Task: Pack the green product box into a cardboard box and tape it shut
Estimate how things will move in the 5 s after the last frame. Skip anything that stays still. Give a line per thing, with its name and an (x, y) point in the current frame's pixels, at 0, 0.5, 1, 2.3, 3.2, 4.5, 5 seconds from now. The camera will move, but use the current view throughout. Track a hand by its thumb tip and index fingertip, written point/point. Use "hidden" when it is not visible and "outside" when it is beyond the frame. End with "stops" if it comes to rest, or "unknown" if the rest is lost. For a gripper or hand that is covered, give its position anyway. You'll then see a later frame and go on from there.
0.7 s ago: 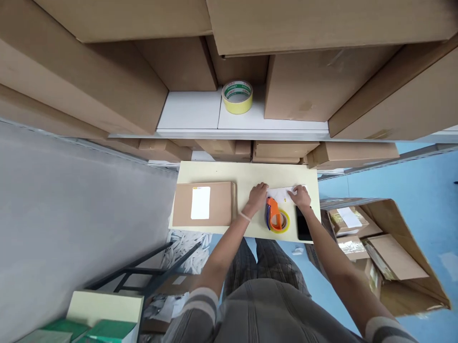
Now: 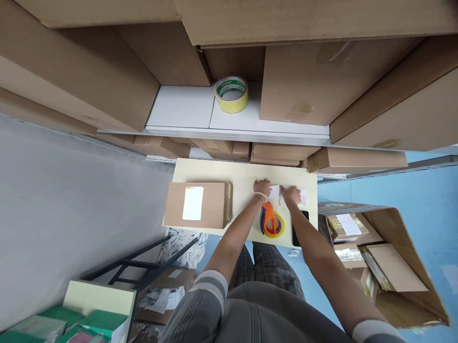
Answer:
white adhesive label: (275, 192) (234, 181) (113, 217) (73, 268) (60, 275) outside outside
left hand: (269, 187)/(270, 188) (229, 176)/(225, 184) (99, 255)/(92, 222) (2, 311)/(35, 281) outside/(23, 296) outside outside
right hand: (281, 186)/(289, 188) (277, 176)/(270, 180) (118, 235)/(138, 228) (18, 306)/(40, 293) (19, 303)/(36, 299) outside outside

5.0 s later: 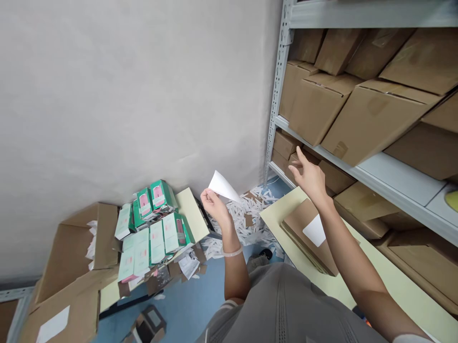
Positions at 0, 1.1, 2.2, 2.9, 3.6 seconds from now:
white adhesive label: (225, 188) (405, 224) (325, 227) stops
left hand: (207, 189)/(211, 191) (380, 240)/(390, 239) (314, 215)/(312, 208) (315, 219)/(314, 209) (319, 229)/(321, 217)
right hand: (291, 168)/(296, 148) (428, 236)/(422, 230) (336, 237)/(339, 235) (338, 237)/(349, 232) (319, 234)/(327, 227)

